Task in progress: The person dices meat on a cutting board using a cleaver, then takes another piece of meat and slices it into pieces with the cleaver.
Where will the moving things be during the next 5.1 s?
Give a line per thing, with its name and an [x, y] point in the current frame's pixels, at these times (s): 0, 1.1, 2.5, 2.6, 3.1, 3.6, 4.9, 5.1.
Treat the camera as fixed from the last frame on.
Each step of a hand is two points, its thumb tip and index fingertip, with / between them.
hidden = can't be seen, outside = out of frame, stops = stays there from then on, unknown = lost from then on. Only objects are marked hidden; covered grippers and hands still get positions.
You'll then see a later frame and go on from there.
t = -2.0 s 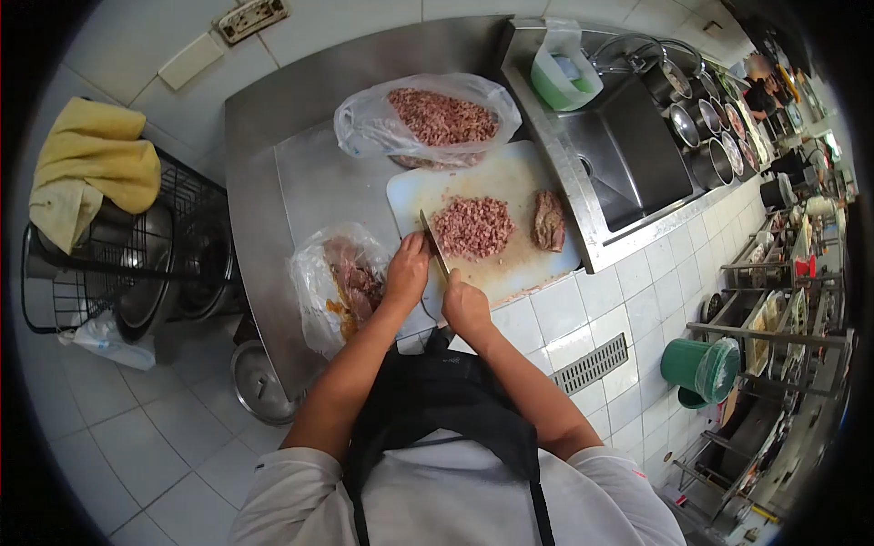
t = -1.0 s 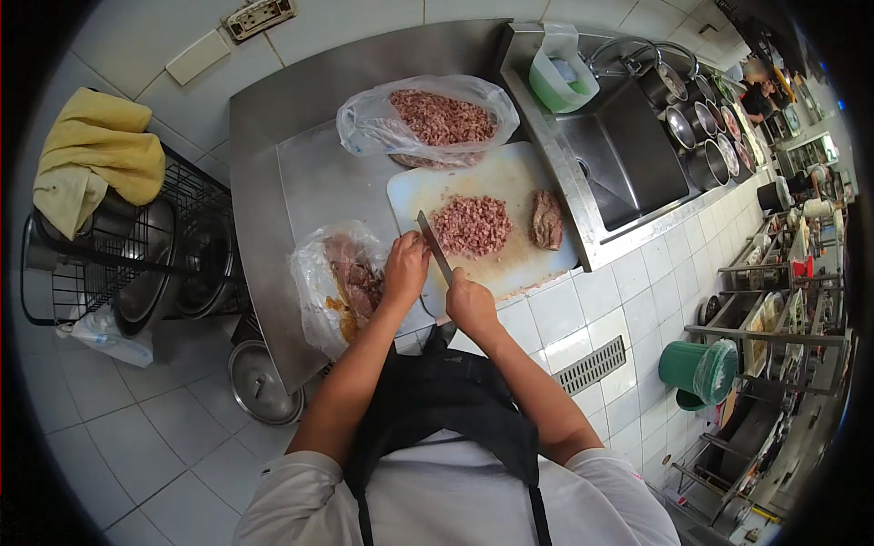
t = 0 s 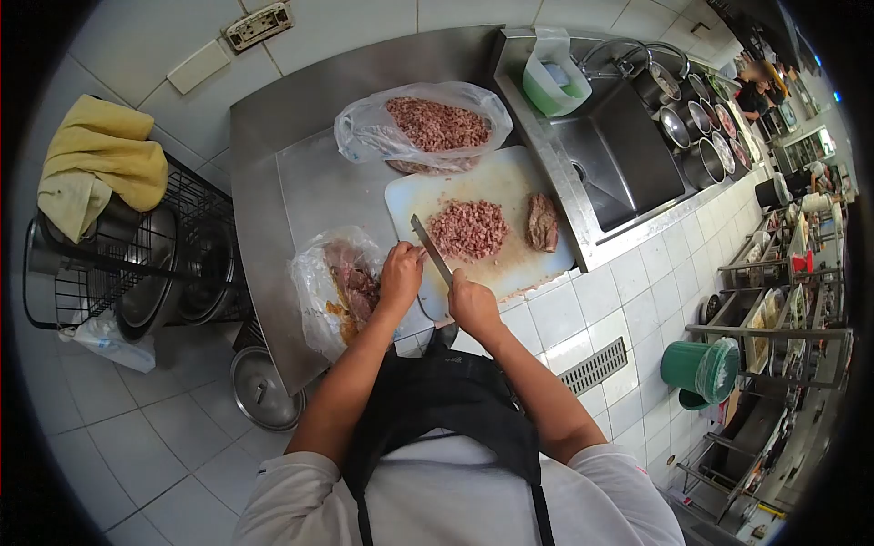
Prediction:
steel cleaver: [433, 253] [429, 260] [424, 259] [423, 261] [444, 259] [487, 257] [491, 248] [492, 249]
pile of diced meat: [468, 229] [468, 229] [468, 229] [468, 229] [468, 229] [481, 224] [482, 206] [482, 203]
left hand: [422, 259]/[420, 250] [419, 259]/[418, 259] [414, 265]/[413, 262] [413, 265]/[412, 263] [422, 258]/[421, 257] [447, 266]/[453, 248] [492, 222]/[476, 200] [494, 222]/[478, 202]
right hand: [456, 289]/[460, 287] [454, 294]/[456, 293] [447, 296]/[452, 293] [445, 297]/[449, 294] [464, 289]/[470, 286] [509, 301]/[519, 294] [488, 269]/[490, 270] [489, 270]/[489, 272]

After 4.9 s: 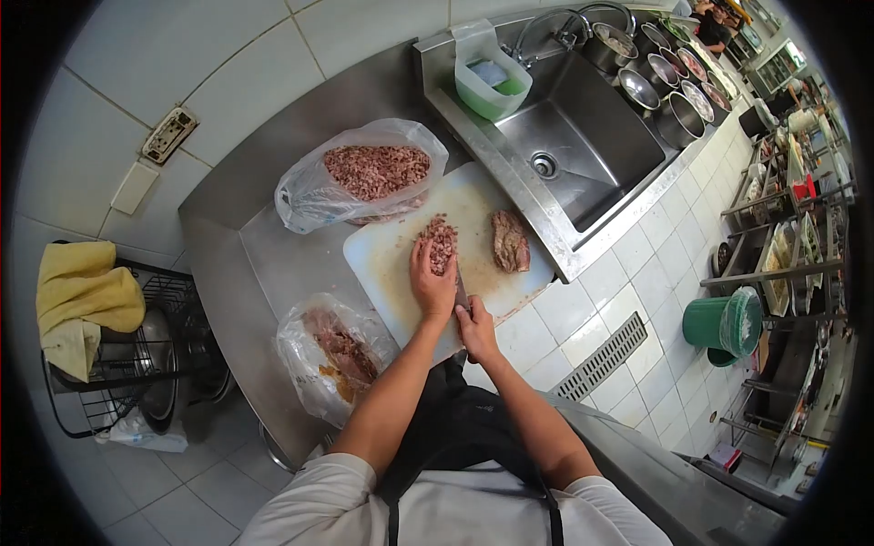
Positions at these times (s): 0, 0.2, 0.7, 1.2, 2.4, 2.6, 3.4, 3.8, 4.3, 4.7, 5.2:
steel cleaver: [459, 284] [459, 287] [435, 254] [415, 185] [464, 229] [438, 268] [470, 242] [442, 291] [456, 305] [445, 296] [434, 274]
pile of diced meat: [438, 244] [436, 244] [410, 215] [375, 165] hidden hidden hidden hidden hidden hidden hidden
leftover bits of diced meat: hidden hidden hidden [420, 270] [435, 233] [426, 275] [426, 282] [416, 284] [433, 291] [432, 280] [423, 248]
left hand: [453, 258]/[430, 240] [454, 259]/[431, 243] [426, 218]/[398, 200] [371, 118]/[363, 115] [433, 256]/[414, 228] [403, 259]/[386, 236] [407, 266]/[387, 240] [402, 272]/[392, 247] [428, 274]/[427, 252] [434, 270]/[428, 252] [425, 256]/[417, 234]
right hand: [460, 306]/[464, 306] [459, 309]/[460, 311] [433, 278]/[438, 283] [415, 194]/[425, 196] [472, 280]/[474, 261] [476, 308]/[471, 290] [501, 283]/[497, 262] [482, 332]/[476, 310] [475, 344]/[479, 338] [449, 335]/[459, 333] [438, 317]/[441, 318]

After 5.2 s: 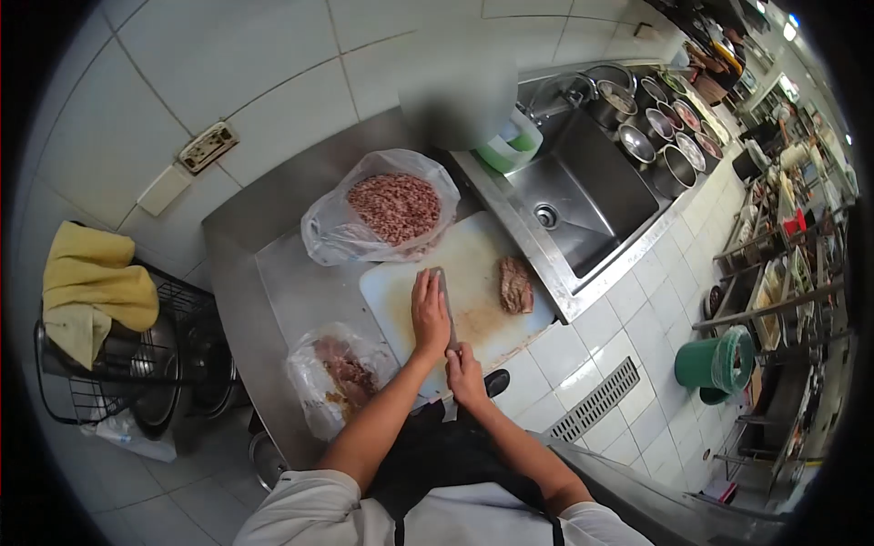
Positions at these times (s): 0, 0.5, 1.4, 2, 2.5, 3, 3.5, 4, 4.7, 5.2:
steel cleaver: [447, 311] [452, 265] [561, 348] [521, 307] [491, 309] [495, 313] [484, 298] [488, 305] [511, 301] [517, 306]
chunk of cooked meat: [515, 285] [515, 285] [520, 283] [447, 305] [460, 305] stops
small meat trimming: hidden hidden hidden hidden hidden hidden hidden hidden [478, 294] [461, 317]
left hand: [440, 294]/[434, 274] [375, 179]/[375, 172] [533, 290]/[510, 282] [454, 325]/[433, 295] [482, 327]/[451, 293] [477, 329]/[459, 286] [479, 329]/[465, 287] [477, 331]/[463, 286] [471, 282]/[478, 280] [463, 307]/[465, 304]
right hand: [449, 350]/[451, 352] [467, 302]/[471, 307] [559, 388]/[559, 388] [530, 345]/[537, 343] [511, 346]/[517, 341] [510, 354]/[517, 350] [509, 333]/[511, 328] [510, 340]/[514, 335] [525, 338]/[530, 343] [531, 340]/[531, 348]

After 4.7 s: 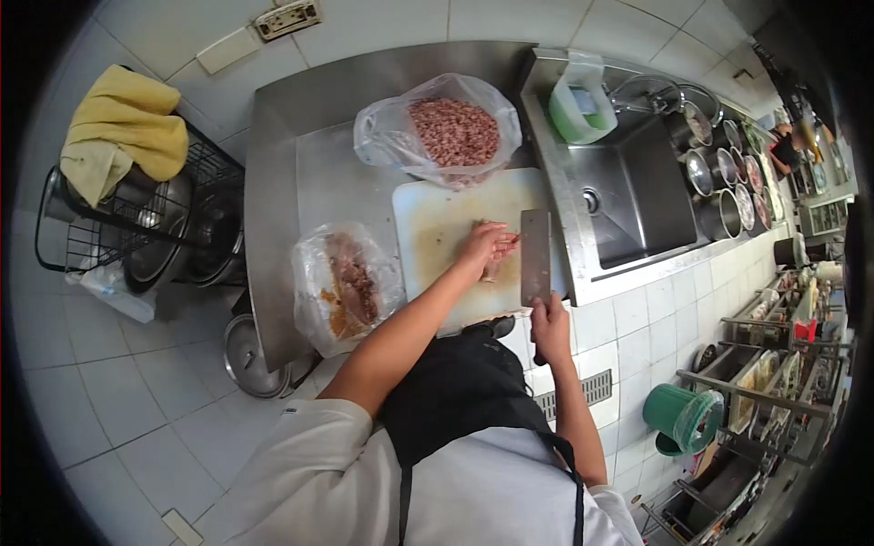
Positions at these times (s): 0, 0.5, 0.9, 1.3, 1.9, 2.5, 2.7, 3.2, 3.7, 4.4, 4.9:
steel cleaver: [535, 261] [539, 268] [523, 273] [520, 264] [513, 262] [507, 241] [509, 240] [518, 247] [511, 254] [505, 244] [505, 235]
small meat trimming: [505, 243] [483, 258] hidden hidden hidden hidden hidden hidden hidden hidden hidden
left hand: [503, 228]/[510, 229] [488, 249]/[491, 246] [323, 285]/[318, 273] [468, 278]/[465, 251] [499, 274]/[502, 229] stops
right hand: [536, 301]/[538, 309] [540, 306]/[537, 314] [529, 309]/[531, 312] [522, 297]/[528, 298] [515, 307]/[518, 306] [507, 283]/[512, 281] [507, 281]/[514, 281] [521, 288]/[526, 290] [513, 294]/[518, 295] [505, 285]/[509, 286] [500, 273]/[508, 273]

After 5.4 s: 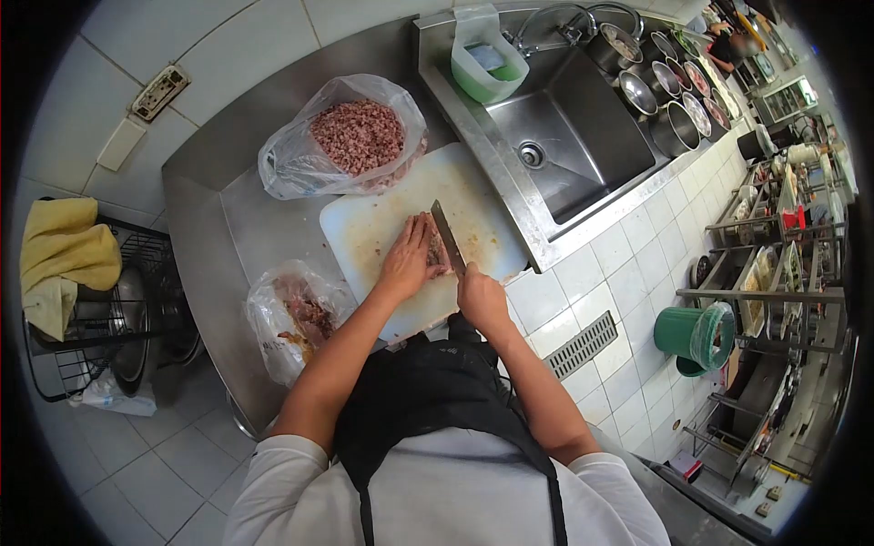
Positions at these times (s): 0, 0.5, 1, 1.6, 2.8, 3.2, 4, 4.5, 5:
steel cleaver: [448, 239] [441, 233] [438, 228] [447, 253] [462, 257] [445, 249] [439, 238] [433, 225] [437, 234]
right hand: [462, 278]/[471, 281] [456, 272]/[461, 273] [453, 269]/[459, 268] [462, 295]/[466, 292] [481, 301]/[487, 301] [462, 286]/[469, 286] [455, 276]/[462, 279] [445, 265]/[452, 264] [447, 274]/[455, 275]

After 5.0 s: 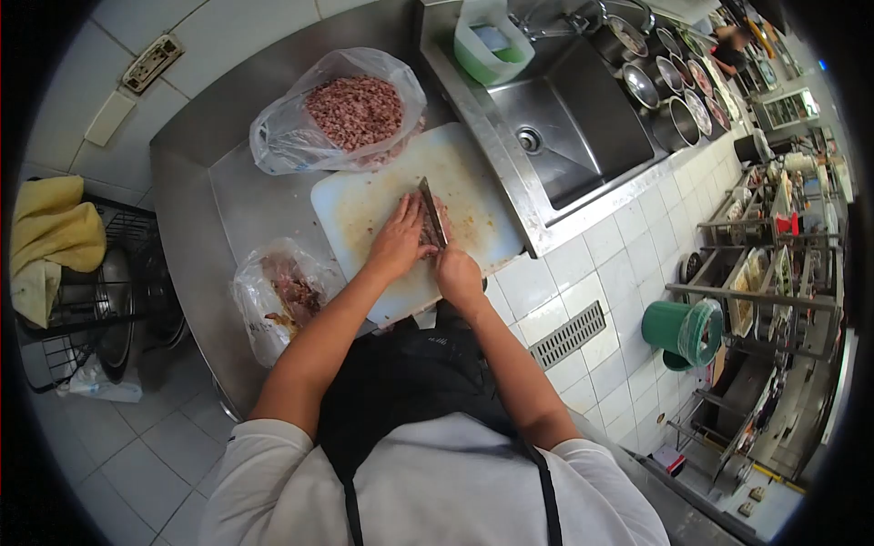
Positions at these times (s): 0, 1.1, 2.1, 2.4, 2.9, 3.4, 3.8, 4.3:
steel cleaver: [433, 214] [467, 262] [429, 209] [435, 223] [432, 218] [428, 210] [446, 266] [460, 281]
right hand: [442, 256]/[450, 257] [484, 303]/[493, 305] [439, 248]/[446, 237] [447, 265]/[454, 254] [443, 257]/[450, 242] [438, 248]/[448, 238] [456, 306]/[465, 307] [476, 313]/[487, 317]

